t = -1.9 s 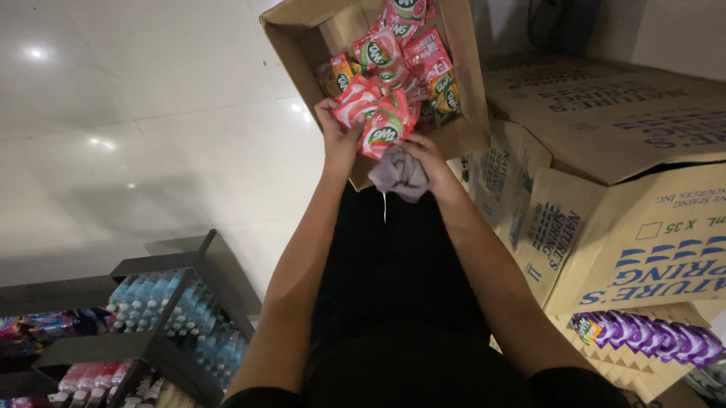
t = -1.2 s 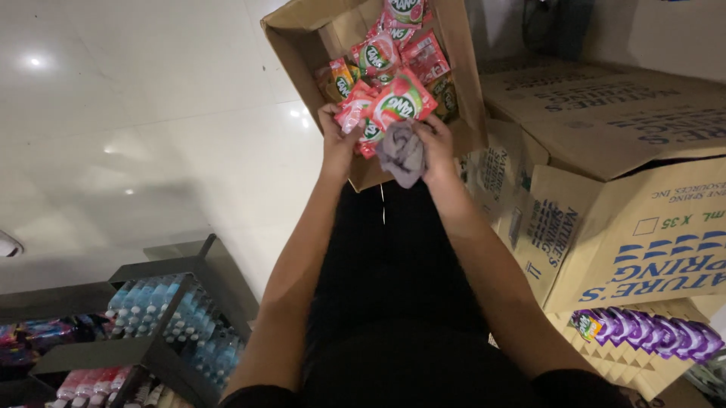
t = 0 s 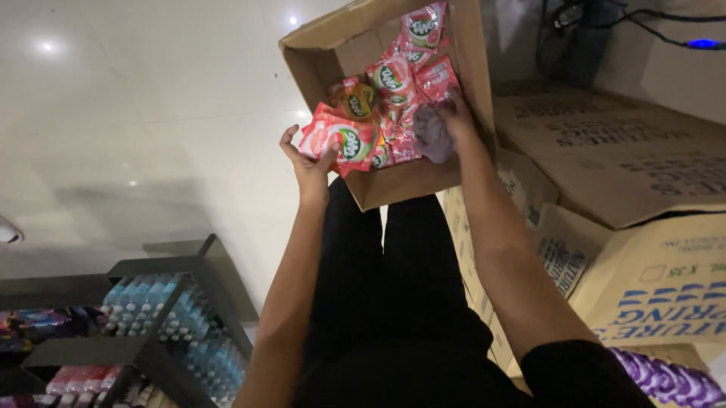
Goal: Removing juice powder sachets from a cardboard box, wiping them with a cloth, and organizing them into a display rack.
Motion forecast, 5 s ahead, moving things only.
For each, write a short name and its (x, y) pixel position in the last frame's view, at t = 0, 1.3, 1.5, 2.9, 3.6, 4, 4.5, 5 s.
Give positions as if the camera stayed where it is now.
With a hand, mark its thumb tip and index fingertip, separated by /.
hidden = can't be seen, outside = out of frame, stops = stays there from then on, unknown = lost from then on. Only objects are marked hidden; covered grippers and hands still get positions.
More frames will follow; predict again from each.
gray cloth: (432, 133) (395, 193) (413, 229) (441, 186) (414, 211) (419, 169) (412, 176) (446, 206)
stack of red Tang sachets: (338, 141) (348, 139) (367, 182) (355, 173) (366, 198) (347, 188) stops
small bunch of red Tang sachets: hidden hidden hidden hidden hidden (394, 131) (403, 137) (432, 158)
left hand: (336, 144)/(298, 127) (344, 145)/(319, 111) (355, 162)/(361, 134) (356, 174)/(342, 151) (365, 199)/(355, 175) (343, 192)/(328, 172) stops
right hand: (438, 106)/(447, 86) (401, 193)/(400, 184) (406, 195)/(409, 197) (441, 158)/(439, 142) (392, 184)/(389, 170) (414, 139)/(417, 128) (409, 150)/(414, 134) (446, 169)/(449, 153)

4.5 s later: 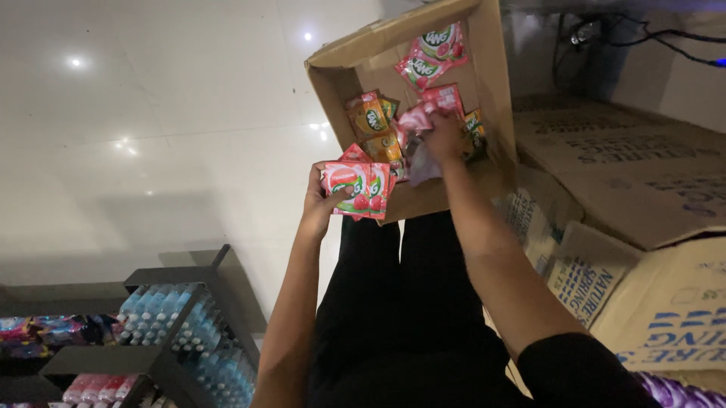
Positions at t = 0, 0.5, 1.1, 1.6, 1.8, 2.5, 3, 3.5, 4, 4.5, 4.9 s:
gray cloth: (423, 162) (466, 208) (486, 266) (468, 262) (457, 251) (683, 304) outside outside (539, 151) (413, 151) (413, 161)
stack of red Tang sachets: (356, 187) (359, 189) (368, 196) (352, 198) (349, 200) (607, 170) outside outside stops
small bunch of red Tang sachets: (416, 119) (452, 150) (480, 190) (449, 191) (442, 175) (681, 215) outside outside outside stops
left hand: (351, 189)/(336, 167) (352, 186)/(336, 163) (353, 184)/(334, 157) (341, 183)/(319, 156) (336, 184)/(314, 157) (486, 135)/(469, 88) (719, 164)/outside (720, 120)/outside (501, 139)/(485, 115) (406, 166)/(405, 136) (413, 160)/(403, 129)
right hand: (421, 133)/(429, 117) (466, 164)/(469, 146) (478, 207)/(481, 202) (464, 201)/(464, 199) (445, 195)/(449, 188) (637, 212)/(639, 204) outside outside (526, 122)/(525, 118) (455, 87)/(450, 77) (443, 109)/(431, 90)

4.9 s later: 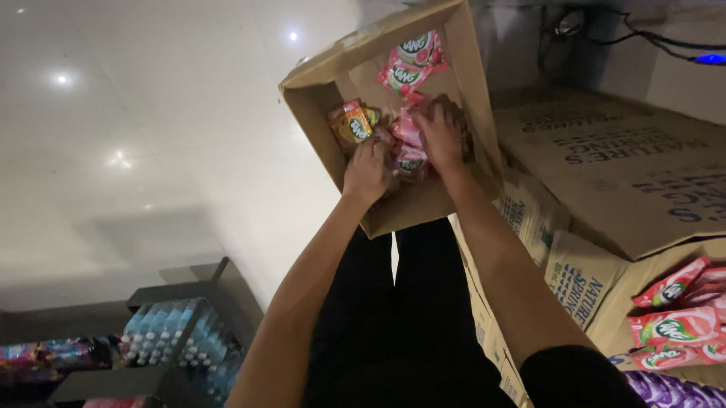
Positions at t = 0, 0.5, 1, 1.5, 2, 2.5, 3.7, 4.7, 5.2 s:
gray cloth: (387, 170) (368, 153) stops
stack of red Tang sachets: hidden (385, 154) (349, 128) (364, 154) (355, 149) (341, 130) (338, 118) (335, 135) (326, 132)
left hand: (394, 173)/(385, 143) (375, 162)/(371, 141) (343, 139)/(341, 127) (356, 143)/(349, 129) (348, 147)/(344, 126) (336, 132)/(326, 114) (337, 131)/(317, 111) (336, 141)/(316, 118) (325, 139)/(306, 115)
right hand: (426, 129)/(415, 111) (421, 104)/(442, 80) (421, 82)/(431, 64) (417, 129)/(404, 128) (419, 115)/(428, 107) (429, 113)/(432, 110) (406, 118)/(405, 99) (391, 115)/(393, 111) (409, 112)/(405, 108)

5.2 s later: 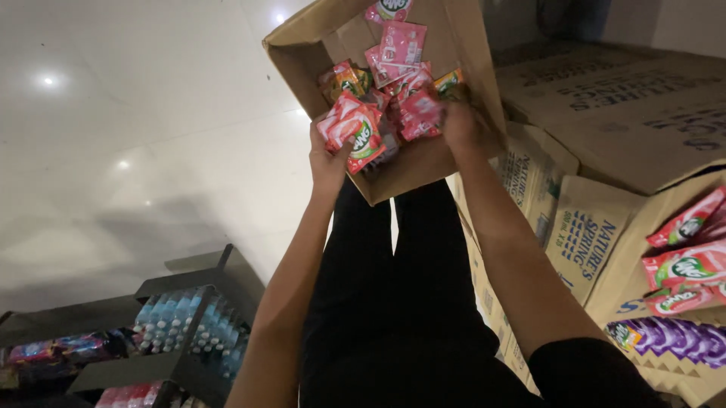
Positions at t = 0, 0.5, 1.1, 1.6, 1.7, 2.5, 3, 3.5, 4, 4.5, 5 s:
stack of red Tang sachets: (353, 131) (369, 132) (371, 133) (386, 140) (383, 138) (378, 159) (367, 147) (363, 155) (367, 158) (357, 158) (351, 156)
left hand: (352, 138)/(332, 114) (358, 144)/(350, 105) (367, 141)/(348, 115) (381, 145)/(367, 121) (382, 145)/(370, 119) (378, 168)/(356, 146) (364, 159)/(343, 138) (362, 168)/(342, 148) (364, 169)/(344, 150) (356, 168)/(336, 150) (351, 167)/(331, 149)
right hand: (441, 109)/(436, 105) (397, 146)/(387, 134) (433, 121)/(439, 107) (454, 129)/(461, 127) (444, 143)/(450, 138) (430, 166)/(419, 156) (429, 95)/(443, 62) (455, 97)/(458, 87) (430, 103)/(428, 91) (434, 96)/(433, 83) (429, 129)/(416, 112)

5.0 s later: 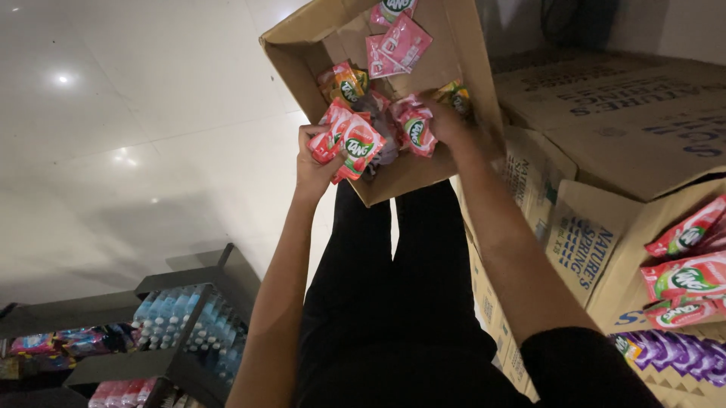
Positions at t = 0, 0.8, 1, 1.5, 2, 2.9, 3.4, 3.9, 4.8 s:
stack of red Tang sachets: (347, 139) (353, 143) (357, 144) (375, 149) (582, 190) outside outside outside outside
small bunch of red Tang sachets: (414, 125) (410, 134) (437, 130) (486, 202) outside outside outside hidden outside
left hand: (346, 151)/(326, 131) (352, 152)/(333, 131) (356, 155)/(339, 133) (375, 171)/(358, 142) (626, 266)/(641, 219) outside outside outside (483, 263)/(478, 248)
right hand: (427, 119)/(414, 101) (417, 121)/(414, 116) (410, 153)/(410, 144) (479, 228)/(472, 207) outside outside outside outside (599, 376)/(623, 360)

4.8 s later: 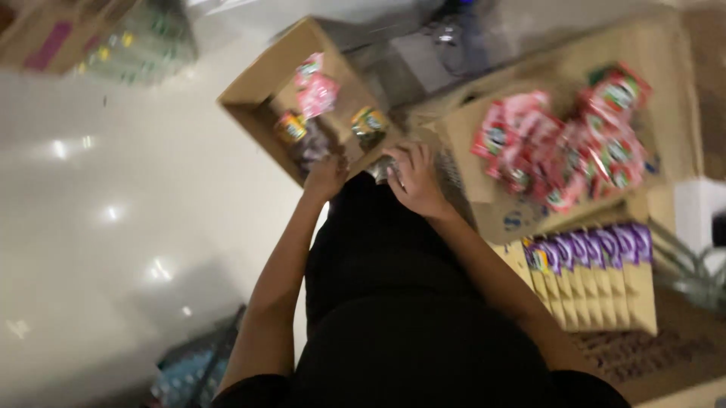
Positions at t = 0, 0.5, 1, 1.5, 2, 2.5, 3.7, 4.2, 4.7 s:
gray cloth: (314, 145) (339, 168) (364, 176) (405, 167) (392, 173) (394, 164) (384, 156) (368, 156) (361, 150)
orange Tang sachet: (290, 127) (290, 127) (290, 127) (320, 141) (313, 163) (354, 115) (299, 110) stops
red Tang sachet: hidden hidden hidden hidden hidden (296, 147) (285, 132) (270, 132) (263, 150)
left hand: (348, 171)/(343, 163) (341, 200)/(336, 195) (357, 203)/(361, 198) (324, 162)/(315, 140) (329, 161)/(329, 149) (351, 173)/(345, 142) (291, 136)/(284, 125) (298, 137)/(286, 122) (294, 160)/(288, 146)
right hand: (391, 172)/(389, 150) (351, 201)/(341, 192) (373, 202)/(378, 192) (388, 190)/(394, 179) (376, 195)/(377, 181) (375, 188)/(378, 177) (367, 183)/(369, 172) (353, 183)/(354, 170) (346, 182)/(346, 164)

